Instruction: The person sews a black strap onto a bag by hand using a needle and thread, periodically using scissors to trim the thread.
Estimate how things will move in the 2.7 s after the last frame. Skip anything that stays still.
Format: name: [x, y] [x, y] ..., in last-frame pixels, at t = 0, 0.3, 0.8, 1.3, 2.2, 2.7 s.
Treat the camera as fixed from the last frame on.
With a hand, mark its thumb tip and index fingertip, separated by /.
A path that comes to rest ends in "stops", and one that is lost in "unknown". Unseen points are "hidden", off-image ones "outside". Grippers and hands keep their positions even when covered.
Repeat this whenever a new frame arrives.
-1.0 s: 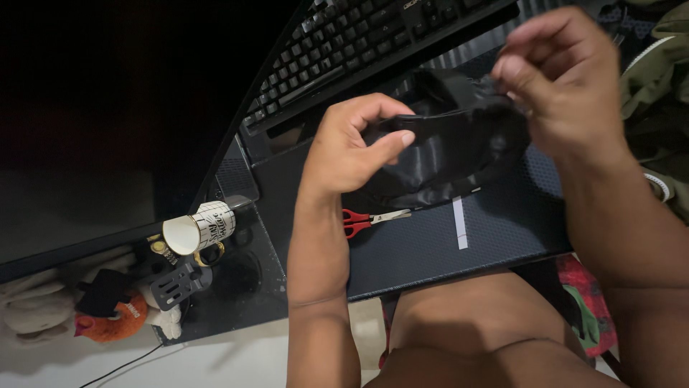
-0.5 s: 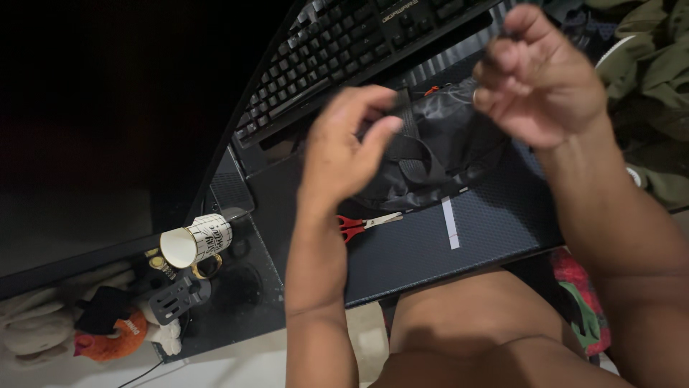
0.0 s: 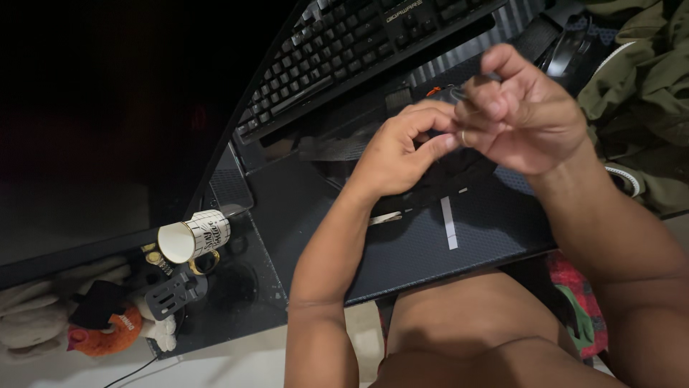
sewing needle with pale thread: [456, 125] [435, 123] [403, 105] [402, 125] [383, 120] [417, 134]
left hand: [453, 144]/[459, 126] [418, 132]/[419, 130] [369, 105]/[369, 110] [385, 118]/[384, 119] [290, 78]/[300, 78] [379, 91]/[387, 91]
right hand: [516, 107]/[497, 72] [528, 85]/[516, 51] [498, 58]/[506, 38] [414, 132]/[416, 124] [434, 128]/[431, 133] [488, 79]/[469, 99]

